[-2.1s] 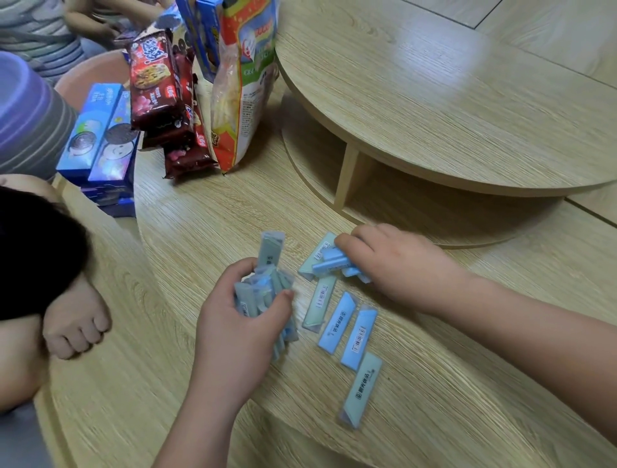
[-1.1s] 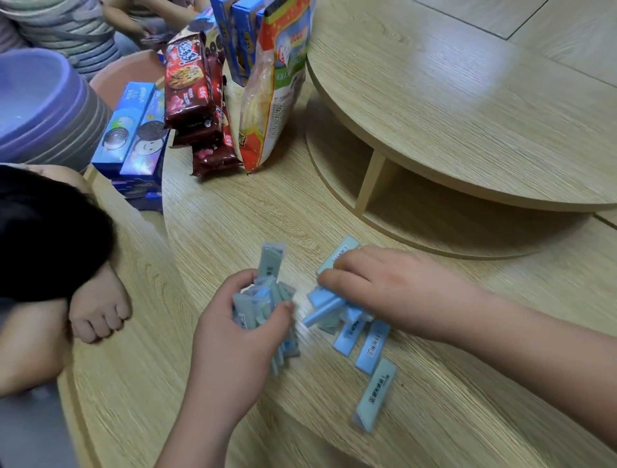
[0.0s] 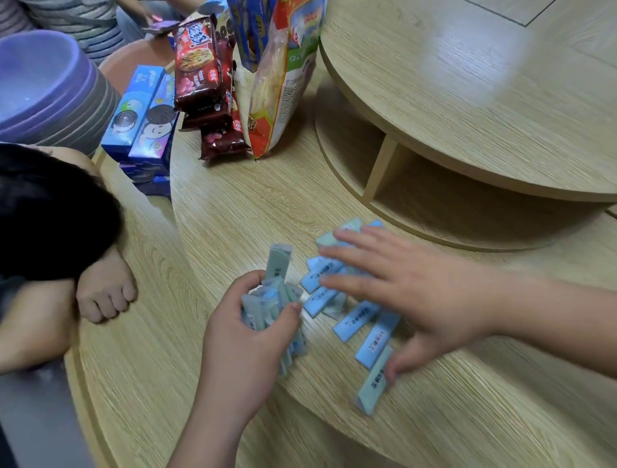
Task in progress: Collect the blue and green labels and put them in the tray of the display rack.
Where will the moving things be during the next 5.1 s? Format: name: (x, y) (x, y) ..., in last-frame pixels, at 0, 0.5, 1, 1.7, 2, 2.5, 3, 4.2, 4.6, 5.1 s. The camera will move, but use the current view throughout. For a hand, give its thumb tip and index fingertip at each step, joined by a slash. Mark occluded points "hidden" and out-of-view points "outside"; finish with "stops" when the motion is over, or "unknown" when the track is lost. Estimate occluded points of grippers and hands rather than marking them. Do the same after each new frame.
bunch of mostly green labels: (272, 307) (274, 306) (278, 295) (282, 295) (283, 295) (287, 291) (289, 290) (287, 286) (372, 275) outside
bunch of mostly blue labels: (330, 275) (346, 268) (357, 260) (369, 258) (370, 261) (360, 264) (363, 270) (364, 244) (450, 259) outside
left hand: (302, 302)/(284, 282) (303, 303)/(289, 281) (305, 293)/(291, 273) (306, 296)/(295, 276) (306, 295)/(295, 274) (309, 293)/(299, 272) (310, 293)/(301, 273) (312, 284)/(300, 265) (410, 276)/(395, 253) outside
right hand: (377, 371)/(321, 269) (370, 364)/(346, 297) (370, 338)/(370, 310) (399, 272)/(404, 260) (391, 279)/(390, 258) (367, 309)/(331, 226) (362, 297)/(346, 239) (379, 261)/(368, 217) (432, 263)/(431, 231) outside

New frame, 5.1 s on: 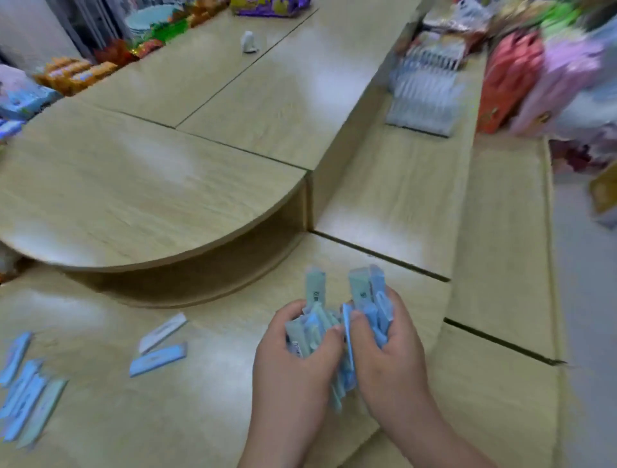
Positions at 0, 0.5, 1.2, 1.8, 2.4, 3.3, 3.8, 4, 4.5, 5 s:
bunch of mostly green labels: (314, 328) (505, 243) (421, 147) (378, 156) (394, 148) (393, 158) stops
bunch of mostly blue labels: (368, 309) (561, 224) (446, 123) (390, 135) (387, 142) (393, 145) stops
blue label: hidden hidden hidden hidden (382, 133) (428, 79) (469, 40) (452, 41) (424, 65) (418, 67)
blue label: hidden hidden hidden hidden hidden (392, 136) (438, 56) (438, 65) (430, 67) (420, 73)
left hand: (349, 324)/(330, 310) (555, 233)/(549, 225) (440, 129)/(438, 128) (393, 138)/(367, 141) (402, 135)/(382, 141) (399, 134)/(403, 127) (445, 55)/(449, 37) (443, 56)/(445, 49) (431, 61)/(433, 53) (428, 71)/(429, 60)
right hand: (354, 308)/(353, 284) (548, 228)/(545, 215) (443, 125)/(433, 122) (396, 133)/(378, 125) (404, 144)/(382, 126) (424, 76)/(422, 67) (469, 32)/(469, 27) (454, 37)/(454, 29) (426, 59)/(423, 56) (429, 65)/(421, 67)

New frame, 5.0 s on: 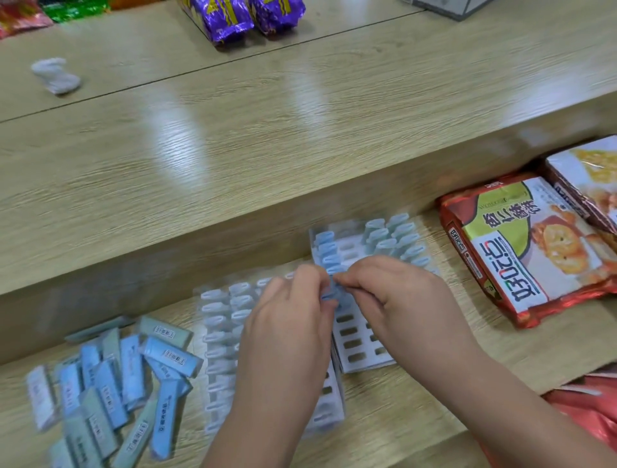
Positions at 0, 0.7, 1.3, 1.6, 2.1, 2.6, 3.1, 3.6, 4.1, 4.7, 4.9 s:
blue label: (165, 419) (165, 419) (154, 397) (150, 422) (378, 310) (360, 301) (344, 299) stops
blue label: (110, 394) (110, 394) (110, 376) (73, 386) (313, 322) (341, 318) (346, 315) (340, 311) (345, 314) stops
blue label: (172, 356) (172, 356) (172, 356) (172, 356) (172, 356) (172, 356) (172, 356) (172, 356) (172, 356) (155, 344) (166, 323)
blue label: (132, 371) (132, 371) (132, 371) (132, 371) (132, 371) (132, 371) (132, 371) (132, 371) (132, 371) (119, 366) (77, 363)
left hand: (331, 302)/(330, 291) (140, 403)/(151, 387) (112, 375)/(99, 359) (94, 365)/(77, 376) (300, 330)/(312, 321) (334, 323)/(344, 317) (339, 325)/(349, 317) (346, 336)/(350, 316) (116, 377)/(109, 361) (120, 374)/(117, 376) (81, 363)/(79, 368)
right hand: (351, 290)/(337, 280) (194, 361)/(175, 338) (146, 424)/(144, 353) (117, 456)/(125, 424) (395, 312)/(386, 281) (374, 300)/(376, 290) (365, 306)/(357, 300) (387, 321)/(344, 298) (151, 394)/(156, 374) (150, 375)/(161, 366) (150, 359)/(137, 343)

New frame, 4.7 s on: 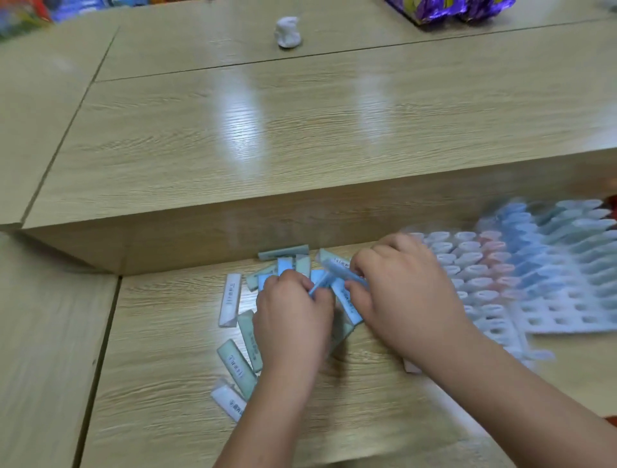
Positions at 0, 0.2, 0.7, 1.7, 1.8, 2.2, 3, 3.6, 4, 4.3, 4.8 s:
blue label: (345, 273) (413, 245) (610, 275) (548, 290) stops
blue label: (319, 284) (328, 263) (575, 286) (545, 309) (550, 309) (560, 303) hidden hidden (551, 307) stops
white label: (229, 401) (229, 401) (229, 401) (229, 401) (229, 401) (229, 401) (229, 401) (259, 382) (388, 367) (607, 347) (547, 332)
green label: (237, 367) (237, 367) (237, 367) (237, 367) (237, 367) (237, 367) (237, 367) (251, 355) (277, 358) (413, 319) (507, 297)
left hand: (318, 290)/(313, 292) (326, 266)/(329, 268) (586, 289)/(615, 271) (582, 325)/(564, 321) (591, 322)/(575, 314) (590, 305)/(576, 301) (227, 367)/(216, 331) (235, 379)/(246, 343) (266, 364)/(274, 356) (416, 336)/(412, 344) (503, 310)/(500, 335)
right hand: (355, 294)/(365, 289) (419, 266)/(419, 249) outside (598, 311)/(559, 292) (597, 304)/(562, 290) (605, 295)/(581, 284) (263, 399)/(261, 364) (249, 384)/(268, 369) (379, 394)/(379, 342) (611, 346)/(595, 293) (552, 337)/(556, 322)

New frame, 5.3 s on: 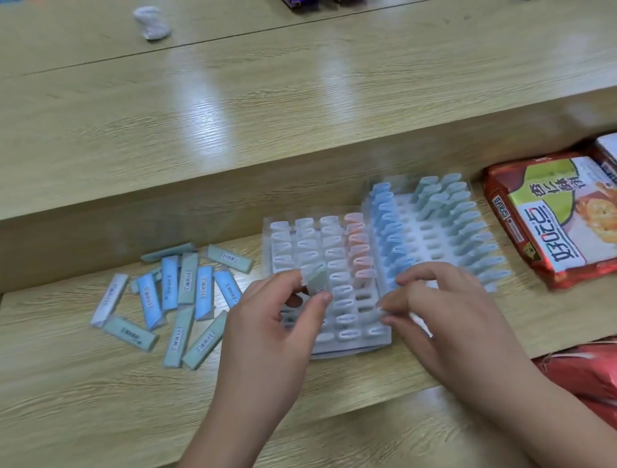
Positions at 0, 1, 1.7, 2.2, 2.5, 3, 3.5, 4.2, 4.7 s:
white label: (372, 315) hidden hidden hidden hidden hidden (361, 303) stops
green label: (316, 281) (462, 196) (441, 202) hidden hidden hidden hidden (440, 204) (440, 204)
green label: (229, 259) (229, 259) (229, 259) (229, 259) (215, 251) (190, 248) (409, 240) (453, 213) (447, 212)
green label: (178, 336) (178, 336) (178, 336) (178, 336) (171, 314) (155, 310) (291, 230) (448, 214) (457, 215)
left hand: (328, 295)/(316, 318) (419, 298)/(418, 265) (418, 294)/(418, 260) (182, 309)/(180, 288) (187, 312)/(170, 312) (166, 304)/(154, 312) (308, 246)/(307, 240) (453, 219)/(455, 215) (459, 221)/(459, 213)
right hand: (388, 314)/(389, 308) (475, 196)/(468, 186) (458, 208)/(440, 205) (227, 275)/(219, 257) (227, 260)/(215, 251) (175, 260)/(179, 247) (413, 234)/(415, 224) (464, 212)/(465, 204) (459, 217)/(453, 216)

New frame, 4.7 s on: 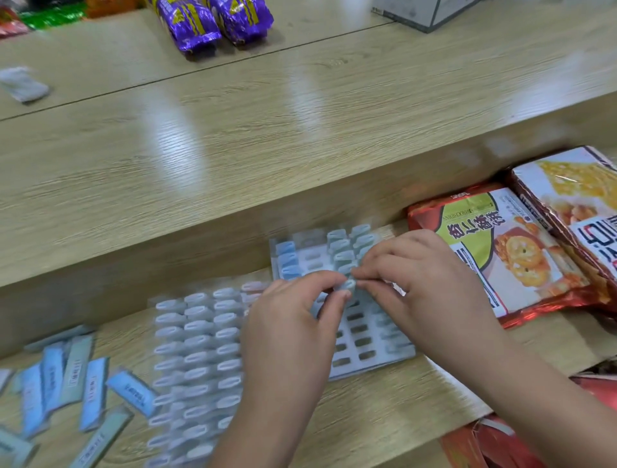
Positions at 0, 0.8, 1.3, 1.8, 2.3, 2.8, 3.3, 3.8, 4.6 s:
green label: (351, 271) (341, 280) (341, 280) (341, 280) (341, 280) (341, 280) hidden hidden hidden
blue label: (133, 393) (133, 393) (133, 393) (105, 380) (240, 316) (344, 295) (313, 242) (311, 242) (309, 240)
blue label: (94, 394) (94, 394) (94, 394) (88, 376) (96, 328) (255, 308) (304, 272) (304, 253) (308, 258)
left hand: (353, 289)/(354, 279) (320, 302)/(313, 276) (49, 399)/(44, 379) (72, 403)/(72, 387) (78, 348)/(82, 346) (249, 306)/(241, 313) (284, 277)/(294, 238) (302, 261)/(301, 251) (305, 259)/(310, 244)
right hand: (360, 279)/(358, 276) (350, 286)/(333, 270) (92, 418)/(95, 389) (125, 403)/(100, 394) (238, 315)/(239, 311) (356, 296)/(353, 289) (321, 237)/(319, 231) (317, 236)/(311, 238) (326, 237)/(308, 235)

